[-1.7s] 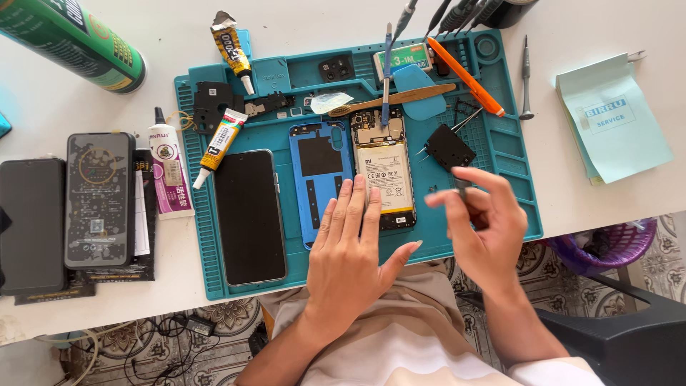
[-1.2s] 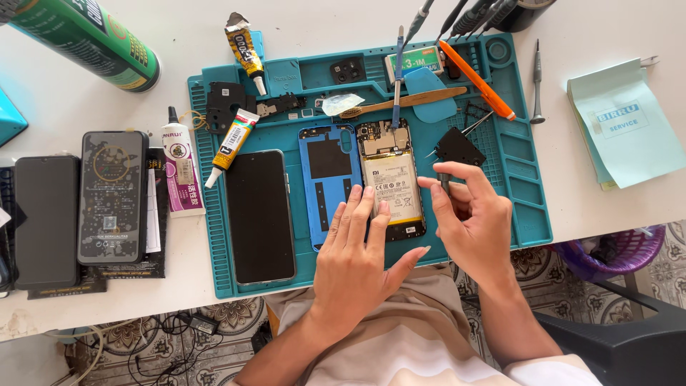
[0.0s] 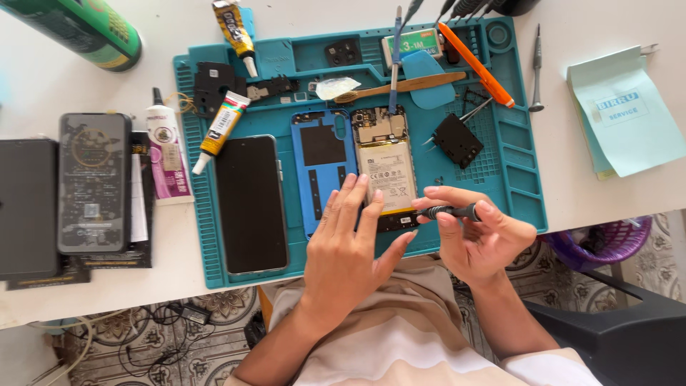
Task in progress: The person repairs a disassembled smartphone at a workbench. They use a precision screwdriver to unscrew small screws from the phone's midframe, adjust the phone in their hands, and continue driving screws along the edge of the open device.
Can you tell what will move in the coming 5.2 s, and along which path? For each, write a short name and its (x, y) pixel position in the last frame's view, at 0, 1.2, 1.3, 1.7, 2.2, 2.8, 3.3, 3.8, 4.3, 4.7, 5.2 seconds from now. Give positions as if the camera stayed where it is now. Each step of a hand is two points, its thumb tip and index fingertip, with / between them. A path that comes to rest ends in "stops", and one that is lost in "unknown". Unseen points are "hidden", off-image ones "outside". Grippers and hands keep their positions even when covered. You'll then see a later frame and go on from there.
gray precision screwdriver with ribbed grip: (447, 212) (444, 216) (448, 212) (443, 215) (443, 212) (441, 212) (468, 208) (511, 216) (482, 215) (455, 219) (455, 224)
left hand: (410, 235)/(376, 194) (427, 255)/(407, 204) (427, 254)/(407, 205) (430, 254)/(409, 207) (429, 255)/(409, 205) (423, 242)/(411, 196) (414, 235)/(416, 196) (419, 220)/(419, 210) (443, 249)/(414, 177) (430, 256)/(422, 184) (428, 246)/(422, 188)
right hand: (442, 213)/(485, 197) (425, 224)/(475, 210) (427, 218)/(476, 201) (424, 225)/(474, 207) (429, 218)/(473, 204) (445, 217)/(467, 204) (453, 211)/(492, 188) (499, 213)/(570, 215) (478, 216)/(537, 211) (447, 223)/(489, 211) (430, 214)/(482, 216)

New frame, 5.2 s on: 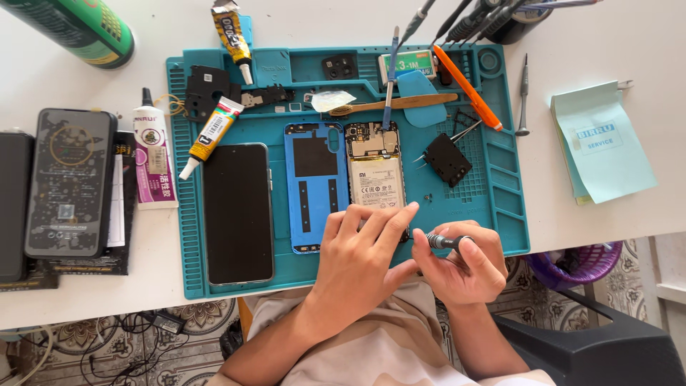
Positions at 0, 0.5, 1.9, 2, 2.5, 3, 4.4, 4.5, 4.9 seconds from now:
left hand: (416, 264)/(413, 205) (420, 263)/(412, 203) (419, 282)/(411, 220) (432, 285)/(414, 248) (425, 276)/(411, 235) (426, 287)/(404, 259) (431, 268)/(407, 225) (430, 265)/(407, 227) (423, 258)/(407, 230)
right hand: (419, 231)/(471, 237) (418, 234)/(465, 235) (426, 257)/(474, 239) (430, 259)/(477, 238) (427, 249)/(475, 237) (435, 248)/(469, 230) (444, 230)/(490, 224) stops

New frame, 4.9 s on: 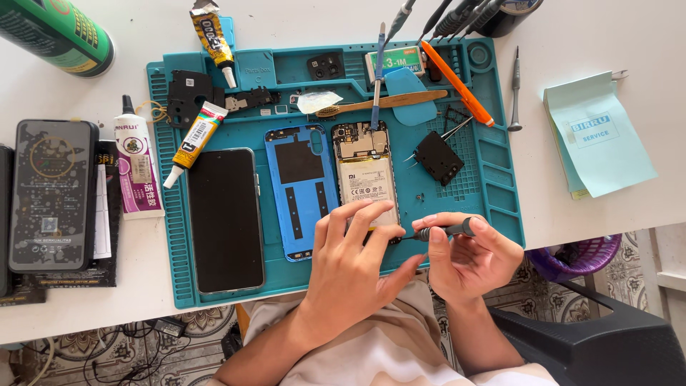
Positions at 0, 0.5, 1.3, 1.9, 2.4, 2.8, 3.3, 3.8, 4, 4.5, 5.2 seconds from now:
gray precision screwdriver with ribbed grip: (442, 232) (441, 230) (463, 217) (465, 215) (465, 215) (466, 218) (471, 216) (471, 219) (475, 218) (460, 238) (418, 242)
left hand: (415, 260)/(398, 232) (410, 251)/(393, 239) (386, 250)/(389, 237) (393, 248)/(393, 230) (390, 245)/(395, 227) (395, 241)/(395, 232) (385, 229)/(392, 214) (382, 236)/(388, 221) (411, 212)/(408, 201) (366, 242)/(373, 242) (373, 303)/(365, 304)
right hand: (437, 230)/(478, 223) (433, 228)/(473, 217) (465, 213)/(498, 188) (466, 213)/(496, 188) (467, 213)/(496, 187) (467, 213)/(499, 187) (471, 212)/(503, 189) (475, 214)/(507, 193) (479, 213)/(509, 196) (455, 241)/(499, 226) (403, 245)/(449, 228)

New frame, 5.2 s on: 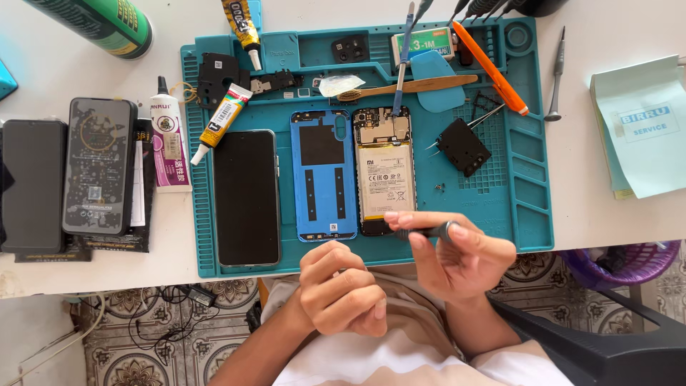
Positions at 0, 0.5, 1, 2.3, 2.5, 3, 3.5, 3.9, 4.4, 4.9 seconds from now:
gray precision screwdriver with ribbed grip: (431, 232) (423, 234) (424, 231) (406, 249) (401, 248) (405, 256) (400, 241) stops
left hand: (380, 289)/(373, 289) (384, 288)/(376, 288) (387, 286)/(380, 287) (373, 241)/(364, 243) (377, 241)/(371, 243) (370, 238)/(366, 245) (374, 238)/(367, 246) stops
right hand: (416, 234)/(463, 219) (412, 234)/(448, 224) (410, 233)/(444, 222) (386, 257)/(408, 259) (383, 260)/(407, 250) (387, 272)/(405, 265) (386, 247)/(406, 242) (389, 245)/(418, 238) (385, 244)/(413, 235) (387, 244)/(411, 241)

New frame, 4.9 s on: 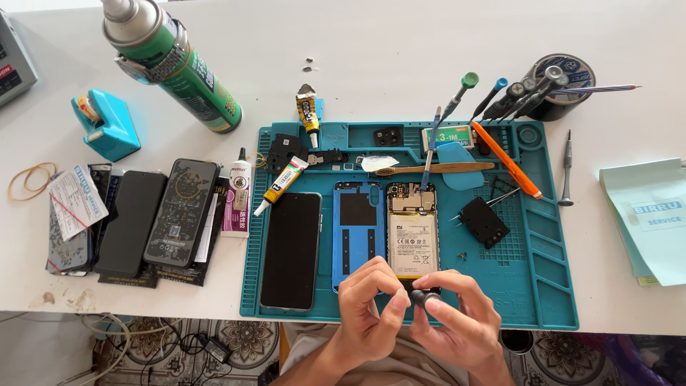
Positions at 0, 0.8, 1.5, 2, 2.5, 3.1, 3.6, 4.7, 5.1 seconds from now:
gray precision screwdriver with ribbed grip: (421, 297) (426, 297) (425, 300) (425, 304) (431, 310) (435, 308) (430, 307) (510, 294) (509, 294)
left hand: (402, 296)/(397, 302) (403, 296)/(398, 302) (406, 280)/(407, 269) (402, 289)/(409, 279) (403, 286)/(410, 280) (414, 293)/(416, 282) (410, 286)/(402, 296) (440, 282)/(436, 272) (441, 284)/(437, 274)
right hand: (410, 302)/(432, 297) (408, 302)/(434, 299) (408, 316)/(433, 307) (419, 319)/(436, 313) (433, 317)/(446, 319) (434, 317)/(449, 318) (426, 316)/(446, 313) (511, 297)/(564, 310) (508, 295)/(560, 308)

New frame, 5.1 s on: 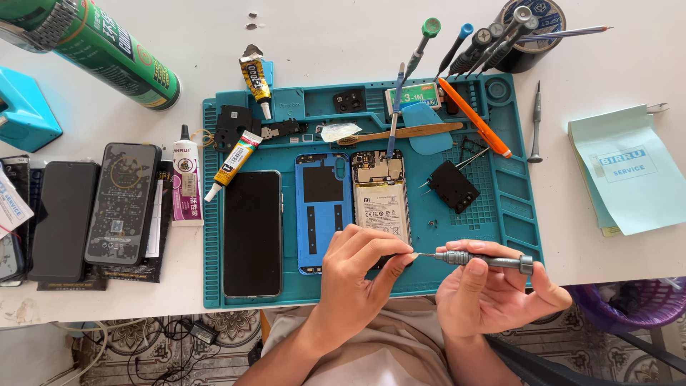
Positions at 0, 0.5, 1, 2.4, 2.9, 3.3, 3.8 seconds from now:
gray precision screwdriver with ribbed grip: (479, 261) (499, 263) (413, 270) (365, 262) (369, 258) (370, 258) (374, 267)
left hand: (411, 257)/(406, 247) (407, 250)/(412, 217) (330, 264)/(346, 253) (336, 265)/(347, 259) (342, 260)/(351, 252) (347, 260)/(349, 241) (350, 257)/(347, 246)
right hand: (478, 262)/(529, 270) (505, 265)/(553, 276) (399, 274)/(445, 271) (351, 267)/(361, 263) (348, 262)/(371, 253) (356, 264)/(380, 260) (371, 272)/(385, 271)

